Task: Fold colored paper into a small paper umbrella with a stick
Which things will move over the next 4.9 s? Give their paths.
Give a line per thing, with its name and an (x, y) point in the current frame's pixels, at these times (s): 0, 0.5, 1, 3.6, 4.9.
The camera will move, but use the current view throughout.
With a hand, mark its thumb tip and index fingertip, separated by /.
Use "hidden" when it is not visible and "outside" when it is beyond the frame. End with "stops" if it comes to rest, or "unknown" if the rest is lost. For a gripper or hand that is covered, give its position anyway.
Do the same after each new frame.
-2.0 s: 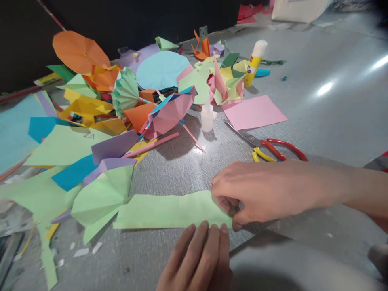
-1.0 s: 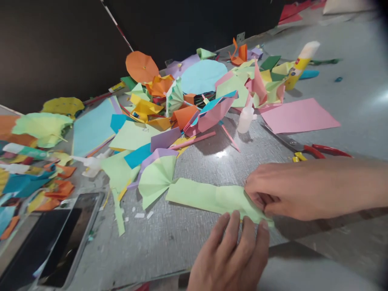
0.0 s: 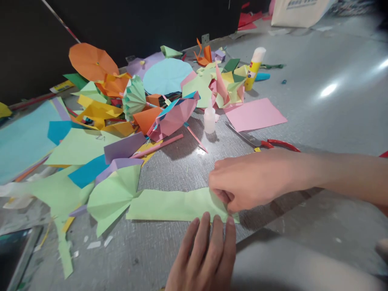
wide light green paper strip: (182, 206) (184, 205) (183, 206) (190, 215) (189, 236)
left hand: (221, 247)/(230, 224) (226, 247)/(230, 227) (224, 249)/(237, 226) (174, 259)/(141, 219) (147, 256)/(144, 245)
right hand: (235, 205)/(234, 203) (235, 207)/(234, 204) (237, 206)/(236, 202) (245, 222)/(220, 228) (255, 258)/(229, 253)

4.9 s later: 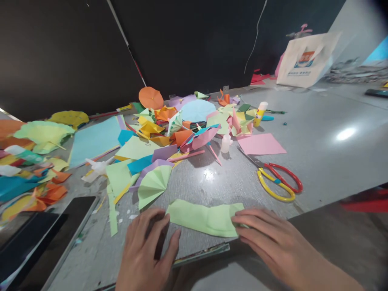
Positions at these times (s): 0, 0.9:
wide light green paper strip: (206, 218) (211, 205)
left hand: (172, 231)/(171, 221) (182, 237)/(185, 248)
right hand: (252, 232)/(234, 232) (223, 204)/(221, 198)

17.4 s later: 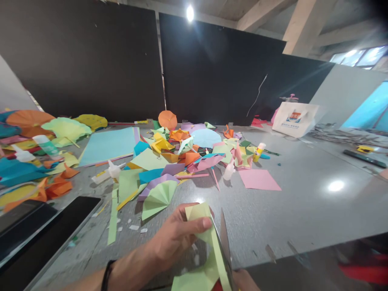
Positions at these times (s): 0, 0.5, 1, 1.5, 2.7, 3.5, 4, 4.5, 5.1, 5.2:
wide light green paper strip: (199, 255) (196, 254) (197, 255) (199, 255) (207, 238) hidden hidden (231, 173) stops
narrow light green paper strip: (220, 260) (217, 260) (217, 259) (219, 260) (237, 239) (237, 204) (237, 182) (212, 203) (207, 202) (208, 201)
red and yellow scissors: hidden hidden hidden (225, 259) (263, 203) stops
left hand: (216, 222)/(210, 231) (215, 225)/(203, 231) (216, 223)/(206, 228) (217, 235)/(214, 241) (203, 198)/(198, 208) (205, 198)/(213, 199) (211, 197)/(212, 208) (202, 199)/(205, 208) (207, 201)/(206, 210) (208, 202)/(205, 210)

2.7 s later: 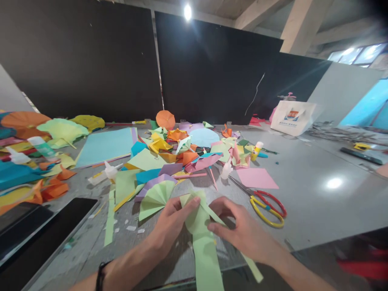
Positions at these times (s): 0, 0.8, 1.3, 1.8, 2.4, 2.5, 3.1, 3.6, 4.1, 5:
wide light green paper strip: (204, 238) hidden hidden (228, 172) stops
narrow light green paper strip: (233, 238) (233, 203) (233, 182) (209, 203) (204, 202) (205, 201) (208, 210) (205, 219) (206, 228) (206, 235)
left hand: (200, 198)/(195, 208) (201, 198)/(210, 199) (208, 197)/(209, 208) (199, 199)/(202, 208) (204, 201)/(203, 210) (205, 202)/(202, 210) (205, 201)/(201, 211) (206, 210)/(199, 213) (209, 214)/(200, 217) (209, 214)/(200, 219)

